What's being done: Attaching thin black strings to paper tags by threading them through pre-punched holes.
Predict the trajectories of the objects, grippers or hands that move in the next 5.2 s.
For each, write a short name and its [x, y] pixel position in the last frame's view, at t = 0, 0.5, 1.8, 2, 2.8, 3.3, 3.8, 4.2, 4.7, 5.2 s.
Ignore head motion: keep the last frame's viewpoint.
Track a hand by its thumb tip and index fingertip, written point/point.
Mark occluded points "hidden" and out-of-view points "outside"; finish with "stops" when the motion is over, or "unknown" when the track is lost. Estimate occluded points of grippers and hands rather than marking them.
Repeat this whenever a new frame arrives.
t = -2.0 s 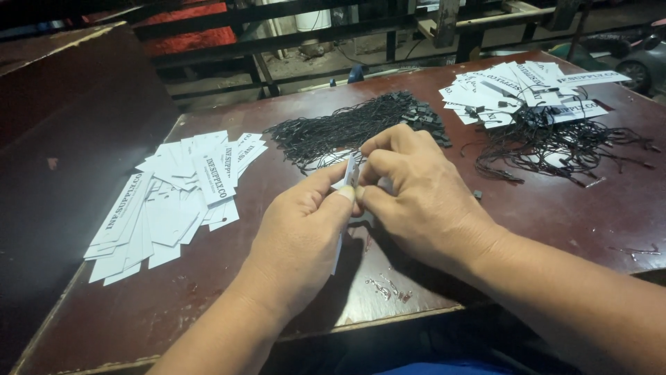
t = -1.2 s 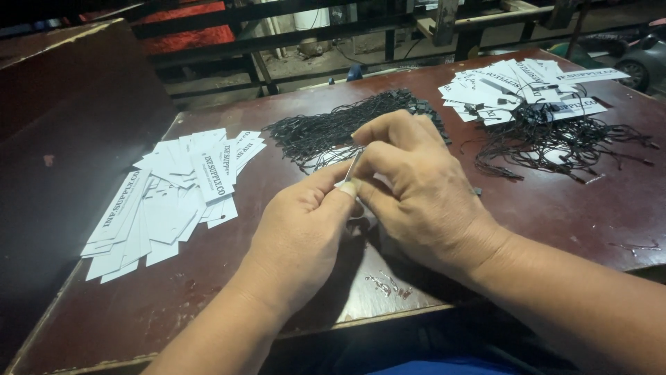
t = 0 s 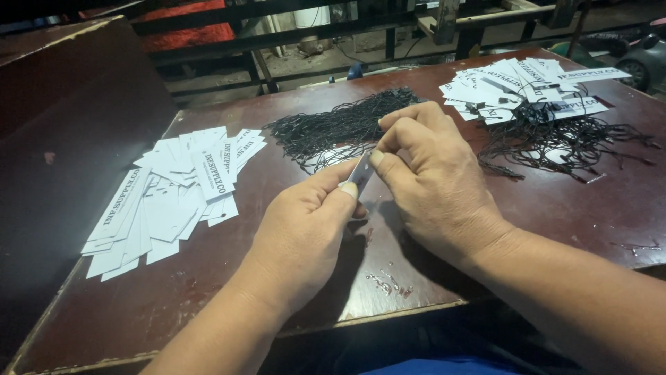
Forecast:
white paper tag: [356, 181] [348, 180] [354, 182] [354, 182] [351, 182] [348, 215] stops
thin black string with fastener: [360, 220] hidden hidden hidden hidden hidden [366, 179] stops
left hand: [352, 184]/[382, 163] [350, 184]/[378, 157] [350, 184]/[382, 162] [349, 184]/[380, 159] [347, 185]/[377, 157] [352, 189]/[385, 167] [349, 190]/[382, 168] [348, 184]/[379, 176] [350, 187]/[381, 174] [352, 193]/[379, 180]
right hand: [379, 153]/[381, 163] [354, 179]/[365, 182] [370, 164]/[377, 173] [372, 162]/[378, 172] [363, 168]/[372, 176] [365, 169]/[373, 179] [369, 173]/[378, 185] [365, 178]/[372, 189] [363, 179]/[371, 189] [368, 175]/[375, 192]

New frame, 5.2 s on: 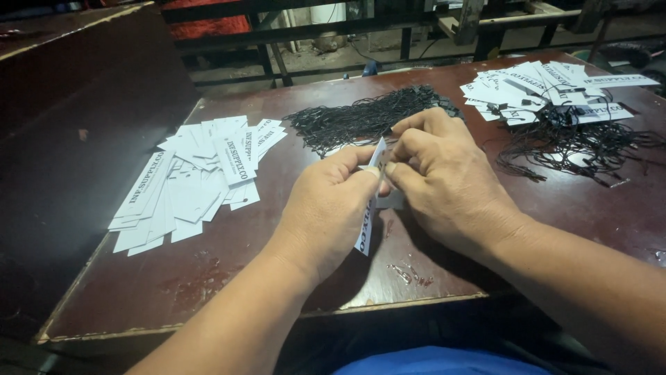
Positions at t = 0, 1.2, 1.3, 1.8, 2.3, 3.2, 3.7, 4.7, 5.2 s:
white paper tag: [370, 204] [371, 196] [372, 196] [372, 202] [375, 203] [372, 203] [379, 166] [366, 209] [376, 205]
left hand: [376, 181]/[402, 171] [371, 176]/[398, 145] [373, 176]/[403, 150] [376, 181]/[408, 153] [377, 182]/[412, 152] [376, 185]/[410, 156] [379, 179]/[407, 150] [382, 152]/[398, 168] [389, 164]/[393, 148]
right hand: [390, 167]/[395, 184] [399, 156]/[404, 172] [393, 161]/[400, 175] [394, 159]/[399, 170] [397, 152]/[399, 165] [390, 164]/[396, 177] [398, 165]/[397, 178] [386, 170]/[388, 177] [379, 170]/[386, 183]

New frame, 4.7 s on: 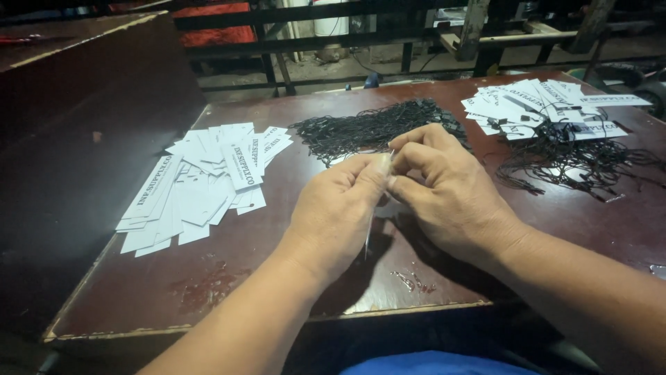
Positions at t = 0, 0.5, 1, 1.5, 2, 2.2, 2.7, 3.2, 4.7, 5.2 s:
white paper tag: [371, 217] [381, 214] [380, 213] [381, 214] [381, 215] [381, 215] [383, 216] [385, 218] [379, 235] [381, 237]
left hand: [389, 163]/[404, 178] [396, 174]/[398, 159] [395, 175]/[405, 166] [395, 177]/[404, 164] [398, 177]/[407, 166] [397, 178]/[407, 167] [400, 177]/[409, 169] [402, 179]/[406, 178] [365, 169]/[364, 190] [361, 170]/[360, 188]
right hand: [391, 180]/[393, 187] [385, 179]/[391, 192] [391, 177]/[394, 185] [394, 177]/[396, 185] [397, 177]/[397, 185] [398, 176]/[397, 186] [401, 175]/[399, 185] [399, 176]/[398, 185] [375, 191]/[383, 185] [374, 198]/[375, 185]

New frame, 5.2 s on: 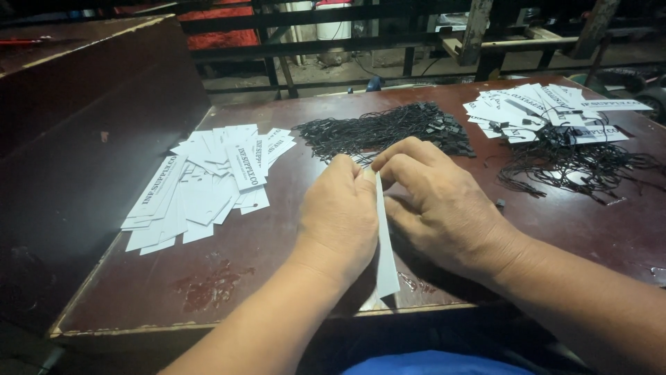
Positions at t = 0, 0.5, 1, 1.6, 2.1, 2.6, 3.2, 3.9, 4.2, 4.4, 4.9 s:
white paper tag: [384, 237] [388, 225] [416, 164] [391, 124] [382, 123] [356, 129] [325, 124] [336, 124] [336, 124] [336, 124] [345, 127]
thin black string with fastener: [501, 211] [503, 216] [503, 214] [388, 183] [404, 198] [428, 226] [430, 209] [432, 209] [417, 206] stops
left hand: [364, 171]/[363, 189] [352, 166]/[356, 189] [360, 169]/[362, 190] [365, 170]/[365, 194] [395, 182]/[383, 192] [372, 175]/[361, 201] [351, 168]/[351, 191] [357, 171]/[355, 195] [358, 170]/[357, 193] [359, 169]/[356, 194] [363, 173]/[358, 199]
right hand: [378, 199]/[379, 186] [364, 221]/[361, 177] [376, 198]/[381, 209] [401, 162]/[396, 185] [401, 162]/[403, 183] [443, 123]/[419, 141] [510, 181]/[495, 168] [501, 201]/[508, 201] [510, 193]/[506, 178] [500, 203]/[506, 208] [478, 222]/[468, 186]

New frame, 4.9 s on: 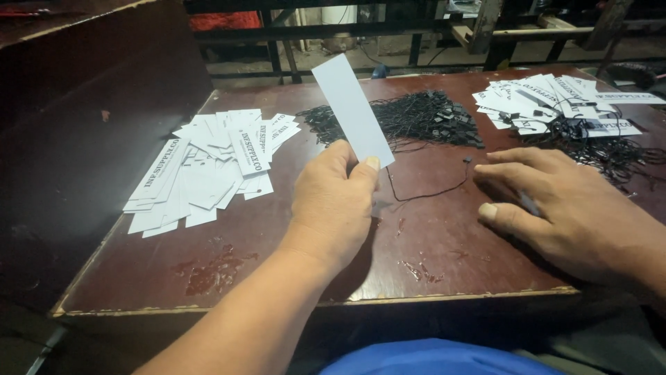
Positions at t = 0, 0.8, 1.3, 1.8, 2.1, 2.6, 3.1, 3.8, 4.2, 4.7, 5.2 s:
white paper tag: [353, 111] [381, 117] [397, 123] [402, 122] [400, 122] [405, 120] [393, 132] [407, 119] [405, 122] [404, 120] [399, 117]
thin black string with fastener: [421, 197] [412, 196] [399, 201] [397, 203] [396, 200] [397, 174] [382, 177] [395, 183] stops
left hand: [370, 160]/[364, 186] [380, 167]/[381, 187] [389, 173]/[388, 192] [390, 176]/[388, 194] [388, 172]/[390, 189] [379, 162]/[376, 188] [362, 165]/[337, 171] [402, 187]/[394, 171] [400, 193]/[384, 202] [389, 179]/[383, 196] [398, 185]/[390, 198]
right hand: [485, 213]/[475, 176] [423, 177]/[411, 168] [399, 183]/[390, 190] [400, 182]/[386, 189] [399, 179]/[392, 197] [404, 166]/[391, 188] [406, 173]/[399, 181] [415, 167]/[397, 172] [414, 165]/[395, 172] [415, 166]/[395, 172] [406, 168]/[387, 170]

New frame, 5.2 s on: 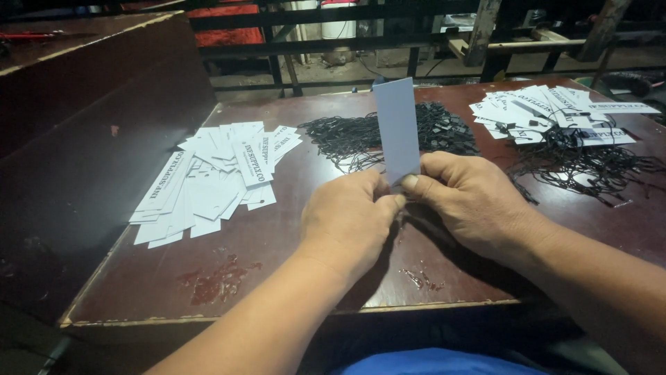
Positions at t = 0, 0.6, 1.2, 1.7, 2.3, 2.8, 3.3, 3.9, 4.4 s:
white paper tag: [398, 131] [416, 116] [435, 109] [445, 105] [446, 107] [449, 106] [486, 89] [619, 41] [565, 106]
thin black string with fastener: [399, 192] [402, 180] [416, 170] [407, 169] [415, 161] [416, 167] [423, 162] [570, 119] [564, 140]
left hand: [398, 197]/[390, 210] [380, 180]/[368, 171] [417, 176]/[410, 175] [373, 181]/[373, 205] [431, 186]/[379, 127] [398, 174]/[399, 203] [394, 180]/[387, 210] [402, 197]/[398, 211] [403, 192]/[402, 207]
right hand: [405, 180]/[387, 183] [414, 168]/[404, 187] [424, 160]/[415, 181] [430, 154]/[420, 174] [434, 157]/[430, 183] [434, 154]/[427, 177] [456, 138]/[441, 148] [587, 80]/[591, 88] [604, 81]/[600, 96]

